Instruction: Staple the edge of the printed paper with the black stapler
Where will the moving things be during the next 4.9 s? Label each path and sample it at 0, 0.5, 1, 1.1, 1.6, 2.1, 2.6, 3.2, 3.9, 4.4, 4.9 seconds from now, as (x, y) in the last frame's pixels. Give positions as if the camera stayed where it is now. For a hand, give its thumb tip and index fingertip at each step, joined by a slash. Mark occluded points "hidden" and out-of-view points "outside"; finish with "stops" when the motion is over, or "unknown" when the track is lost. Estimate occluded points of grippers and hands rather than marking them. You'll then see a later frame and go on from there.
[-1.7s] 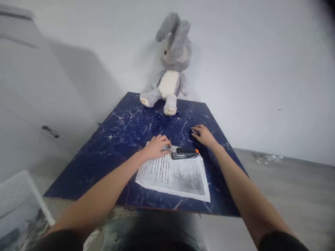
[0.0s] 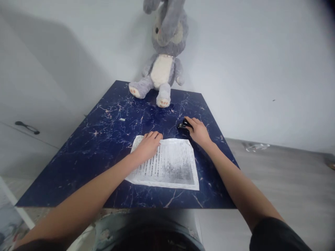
black stapler: (185, 125) (186, 126) (187, 125) (187, 126) (196, 137) (185, 144) (192, 140) (161, 145) (164, 145) (162, 139) (166, 142)
printed paper: (165, 162) (165, 162) (160, 153) (159, 150) (157, 148) (156, 152) stops
left hand: (158, 143)/(162, 141) (155, 139)/(163, 138) (155, 133)/(161, 132) (154, 131)/(160, 130) (151, 130)/(156, 129) (153, 132)/(158, 131) (161, 144)/(163, 137) (151, 132)/(159, 131) (145, 118)/(156, 128) (146, 122)/(157, 128) (141, 117)/(144, 114)
right hand: (188, 126)/(185, 118) (188, 126)/(187, 119) (188, 126)/(188, 117) (187, 126)/(188, 119) (191, 140)/(190, 136) (181, 146)/(180, 143) (188, 141)/(188, 139) (158, 148)/(158, 144) (169, 155)/(161, 138) (170, 145)/(158, 142) (166, 146)/(165, 141)

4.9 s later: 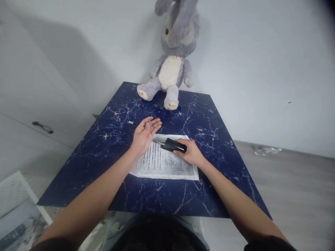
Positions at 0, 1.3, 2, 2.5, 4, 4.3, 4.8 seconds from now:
black stapler: (174, 146) (175, 147) (174, 148) (173, 148) (174, 148) (177, 148) (174, 154)
small strip of staples: (130, 122) hidden (159, 134) hidden hidden hidden hidden
small strip of staples: (148, 128) (194, 124) stops
left hand: (150, 121)/(153, 119) (130, 127)/(137, 124) (162, 134)/(162, 132) (162, 141)/(164, 141) (159, 144)/(161, 144) (159, 145)/(162, 144) (166, 154)/(167, 147)
right hand: (175, 151)/(174, 145) (191, 125)/(191, 125) (173, 153)/(174, 140) (175, 151)/(174, 144) (176, 151)/(175, 145) (177, 150)/(177, 146) (172, 156)/(173, 151)

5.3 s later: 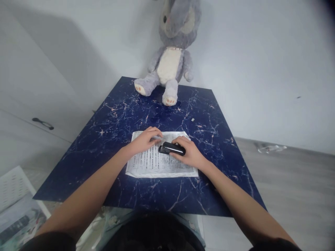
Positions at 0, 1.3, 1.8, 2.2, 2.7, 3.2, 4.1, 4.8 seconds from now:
black stapler: (173, 149) (172, 150) (172, 150) (172, 150) (172, 150) (172, 150) (174, 150) (202, 130)
left hand: (160, 140)/(164, 139) (158, 136)/(160, 135) (158, 136)/(161, 135) (158, 135)/(162, 134) (158, 135)/(161, 134) (158, 135)/(162, 134) (157, 134)/(158, 135) (153, 132)/(153, 132)
right hand: (171, 153)/(172, 147) (171, 153)/(173, 150) (171, 153)/(173, 150) (171, 153)/(173, 150) (171, 152)/(173, 150) (171, 152)/(172, 150) (173, 151)/(175, 148) (200, 133)/(203, 131)

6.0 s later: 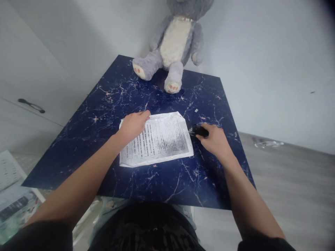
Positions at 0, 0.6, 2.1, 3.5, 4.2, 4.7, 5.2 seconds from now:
black stapler: (199, 132) (196, 140) (190, 141) (186, 141) hidden hidden hidden
right hand: (199, 135)/(197, 131) (200, 143)/(192, 142) (190, 131)/(190, 141) (187, 132)/(189, 141) stops

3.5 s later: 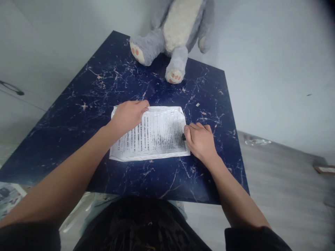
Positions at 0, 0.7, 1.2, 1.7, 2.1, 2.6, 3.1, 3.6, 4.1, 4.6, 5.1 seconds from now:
black stapler: (185, 137) hidden hidden hidden hidden (201, 136) (197, 138) (191, 121) (171, 129) stops
left hand: (144, 109)/(146, 110) (144, 109)/(147, 110) (144, 109)/(147, 110) (144, 109)/(146, 110) (144, 109)/(146, 111) (145, 109)/(147, 111) (147, 112)/(148, 111) (157, 121)/(165, 120) (160, 115)/(166, 117) (160, 113)/(166, 118) (152, 101)/(162, 113)
right hand: (187, 127)/(188, 137) (186, 128)/(187, 136) (185, 128)/(186, 135) (185, 128)/(186, 135) (183, 129)/(186, 135) (181, 130)/(185, 134) (192, 144)/(191, 137) (192, 125)/(196, 125) (178, 134)/(173, 125) (183, 137)/(173, 124) (176, 136)/(169, 124)

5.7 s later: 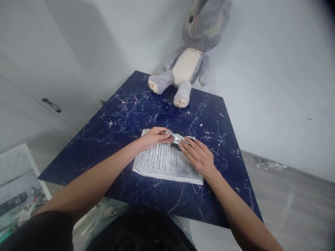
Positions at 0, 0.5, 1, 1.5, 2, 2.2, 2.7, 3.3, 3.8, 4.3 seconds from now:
black stapler: (179, 142) (188, 138) (185, 144) (184, 144) (184, 144) (184, 144) (184, 144) (184, 144) (184, 144) (187, 152)
small strip of staples: hidden (167, 134) (144, 117) stops
left hand: (171, 135)/(173, 134) (168, 131)/(169, 132) (145, 117)/(145, 115) (146, 118)/(146, 118) (146, 119)/(146, 118) (146, 119)/(146, 118) (146, 119)/(146, 118) (146, 119)/(146, 118) (145, 118)/(146, 116) (166, 137)/(169, 137)
right hand: (186, 151)/(176, 146) (196, 146)/(189, 138) (185, 149)/(184, 141) (185, 149)/(184, 140) (186, 149)/(184, 140) (186, 149)/(184, 140) (185, 149)/(184, 140) (185, 149)/(184, 140) (186, 149)/(184, 140) (204, 135)/(200, 132)

